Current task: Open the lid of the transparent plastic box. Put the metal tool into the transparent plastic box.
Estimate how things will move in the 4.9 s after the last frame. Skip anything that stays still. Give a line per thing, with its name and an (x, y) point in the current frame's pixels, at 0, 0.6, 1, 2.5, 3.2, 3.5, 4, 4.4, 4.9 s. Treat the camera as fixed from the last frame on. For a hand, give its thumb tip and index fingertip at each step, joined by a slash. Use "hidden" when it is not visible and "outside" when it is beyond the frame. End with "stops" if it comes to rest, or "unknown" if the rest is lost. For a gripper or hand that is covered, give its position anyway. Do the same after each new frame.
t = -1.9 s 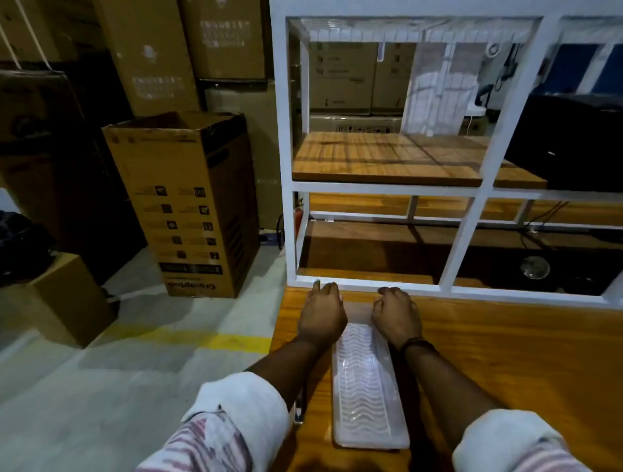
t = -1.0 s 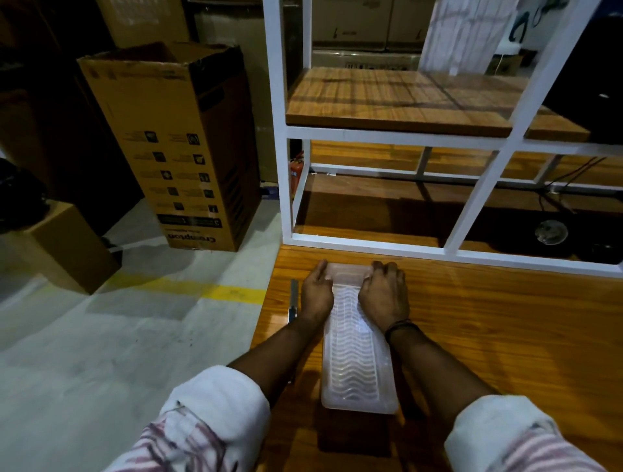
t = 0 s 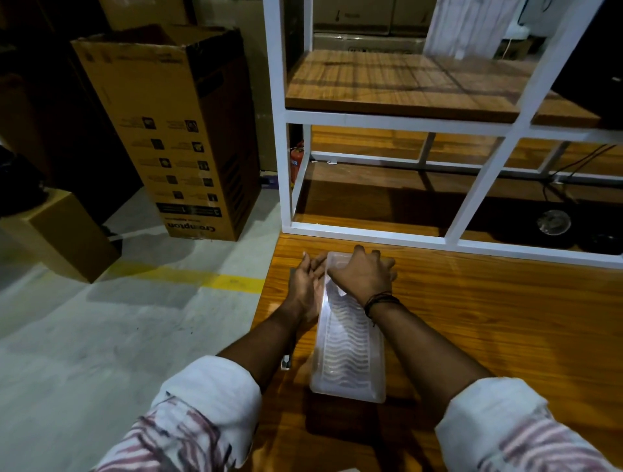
transparent plastic lid: (349, 322) (351, 323) (351, 323) (354, 325) (354, 324) (352, 325) (391, 322) (431, 339) (433, 345)
left hand: (306, 255)/(328, 259) (340, 265)/(336, 258) (338, 264)/(333, 255) (304, 262)/(333, 279) (319, 291)/(339, 284) (321, 298)/(339, 283) (331, 297)/(343, 291) (334, 295)/(342, 287) (318, 298)/(330, 294)
right hand: (328, 266)/(357, 258) (347, 260)/(372, 255) (346, 260)/(373, 255) (310, 309)/(349, 276) (320, 305)/(348, 274) (319, 310)/(345, 278) (379, 273)/(387, 256) (440, 303)/(439, 292) (438, 316)/(446, 308)

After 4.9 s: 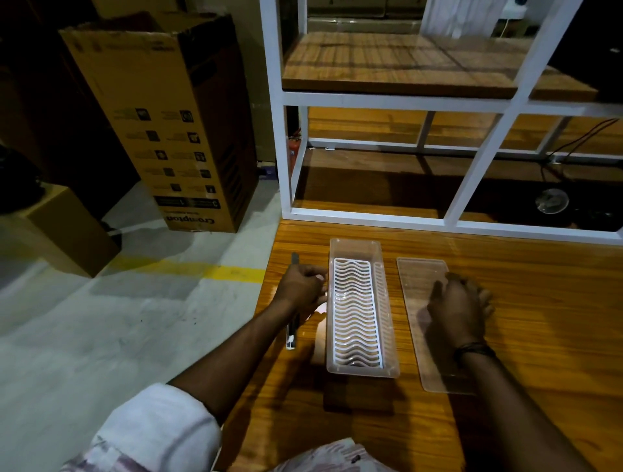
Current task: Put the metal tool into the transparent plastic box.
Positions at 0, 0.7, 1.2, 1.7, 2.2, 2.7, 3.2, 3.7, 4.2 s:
metal utility knife: (292, 323) (294, 296) (295, 298) (312, 286) (337, 279) (349, 275) stops
left hand: (321, 279)/(332, 275) (299, 309)/(284, 303) (296, 316)/(288, 315) (318, 294)/(312, 303) (348, 307)/(332, 280) (351, 339)/(347, 265) (351, 330)/(343, 260) stops
right hand: (439, 294)/(446, 286) (367, 285)/(364, 267) (361, 291)/(358, 274) (340, 274)/(335, 275) (341, 252)/(334, 262) (353, 250)/(346, 249) (349, 263)/(345, 256) (349, 272)/(345, 260) (348, 286)/(350, 272)

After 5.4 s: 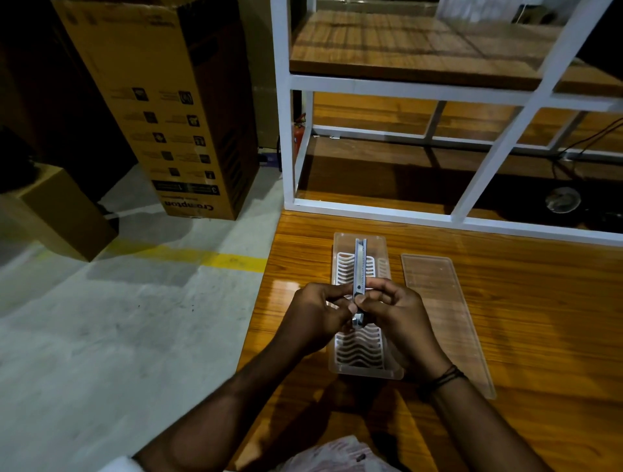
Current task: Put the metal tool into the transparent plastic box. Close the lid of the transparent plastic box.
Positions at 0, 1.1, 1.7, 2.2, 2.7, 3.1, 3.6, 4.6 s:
transparent plastic lid: (444, 320) (444, 320) (444, 320) (441, 320) (441, 320) (440, 321) (440, 320) (383, 295)
metal utility knife: (359, 281) (355, 294) (356, 292) (355, 303) stops
left hand: (352, 304)/(356, 284) (333, 310)/(328, 283) (332, 309)/(328, 288) (330, 303)/(327, 292) (330, 302)/(329, 295) (329, 303)/(333, 296) (330, 302)/(333, 295) (339, 306)/(335, 292)
right hand: (357, 297)/(359, 282) (341, 307)/(346, 302) (354, 310)/(358, 305) (437, 322)/(459, 322) (439, 333)/(464, 329) (438, 325)/(460, 334) (424, 333)/(454, 327) (358, 301)/(374, 267)

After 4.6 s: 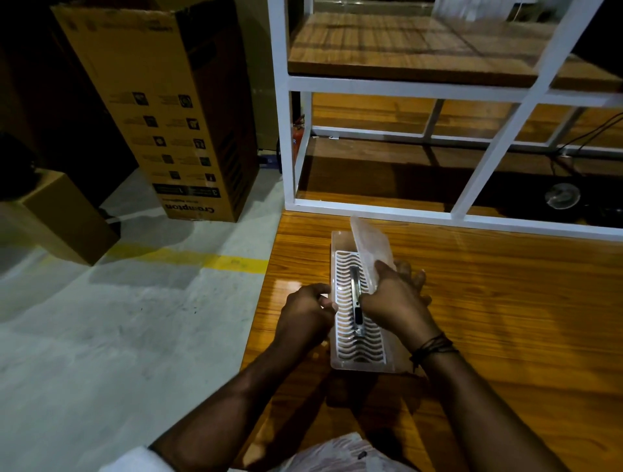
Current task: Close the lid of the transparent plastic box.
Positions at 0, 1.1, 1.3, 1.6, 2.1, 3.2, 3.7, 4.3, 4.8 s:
transparent plastic lid: (385, 292) (363, 298) (362, 299) (363, 299) (361, 297) (359, 299) (358, 293) stops
left hand: (341, 304)/(336, 290) (328, 302)/(339, 294) (325, 310)/(339, 302) (328, 251)/(328, 262) (336, 227)/(332, 235) (329, 273)/(331, 279) (331, 271)/(330, 281) (332, 318)/(326, 318) (340, 352)/(330, 341)
right hand: (360, 298)/(375, 265) (341, 304)/(361, 273) (366, 279)/(378, 255) (382, 227)/(381, 244) (370, 229)/(372, 238) (380, 271)/(379, 283) (380, 274)/(378, 290) (387, 308)/(382, 314) (388, 348)/(386, 350)

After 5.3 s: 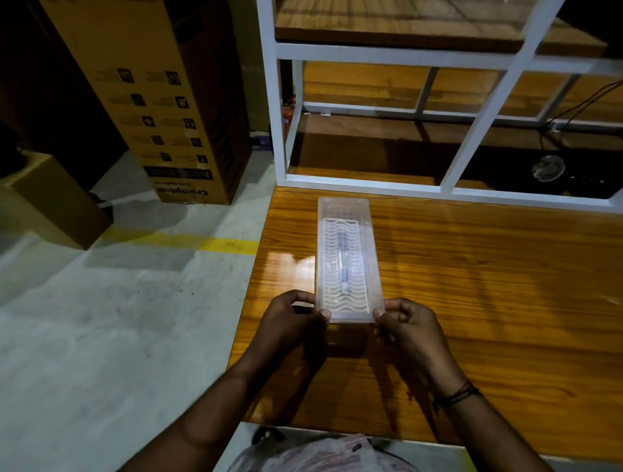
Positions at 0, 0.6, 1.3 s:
left hand: (328, 315)/(317, 303) (336, 256)/(330, 229) (333, 256)/(330, 227)
right hand: (374, 312)/(376, 309) (350, 262)/(358, 232) (345, 261)/(353, 235)

